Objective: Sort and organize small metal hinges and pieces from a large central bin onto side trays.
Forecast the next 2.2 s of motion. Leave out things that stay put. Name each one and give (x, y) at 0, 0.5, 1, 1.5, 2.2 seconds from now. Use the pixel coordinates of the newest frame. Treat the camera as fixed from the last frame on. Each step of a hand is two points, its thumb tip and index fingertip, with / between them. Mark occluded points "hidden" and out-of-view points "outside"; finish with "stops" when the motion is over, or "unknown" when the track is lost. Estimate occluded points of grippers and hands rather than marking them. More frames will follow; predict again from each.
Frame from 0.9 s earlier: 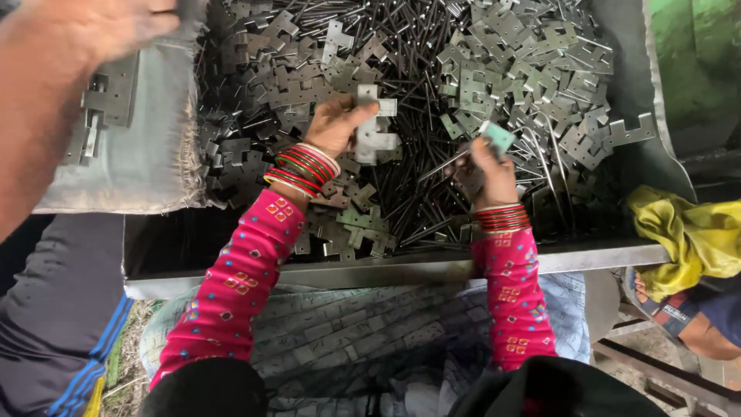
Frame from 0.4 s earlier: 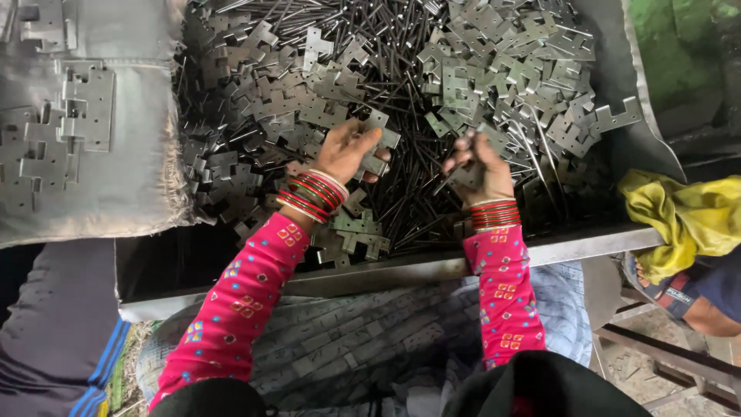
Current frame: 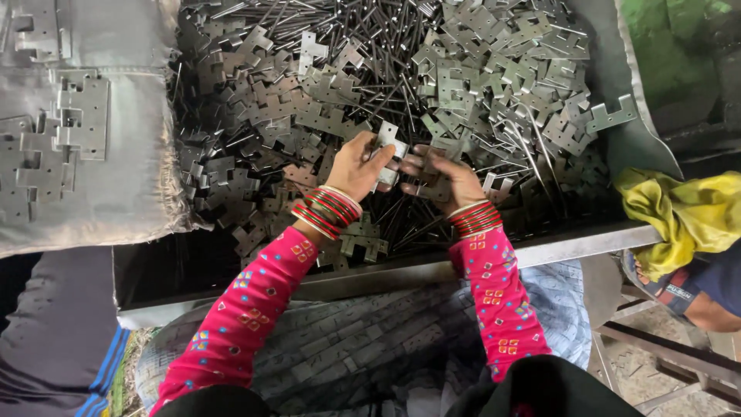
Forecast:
matching steel hinge leaf: (435, 166) (398, 157) (397, 149) stops
left hand: (391, 150)/(387, 150) (383, 172)/(376, 156) (378, 164)/(379, 150) (379, 166)/(380, 150) (384, 166)/(386, 151)
right hand: (434, 153)/(418, 149) (418, 150)/(384, 151) (463, 173)/(491, 164) (463, 175)/(475, 164) (437, 187)/(439, 179)

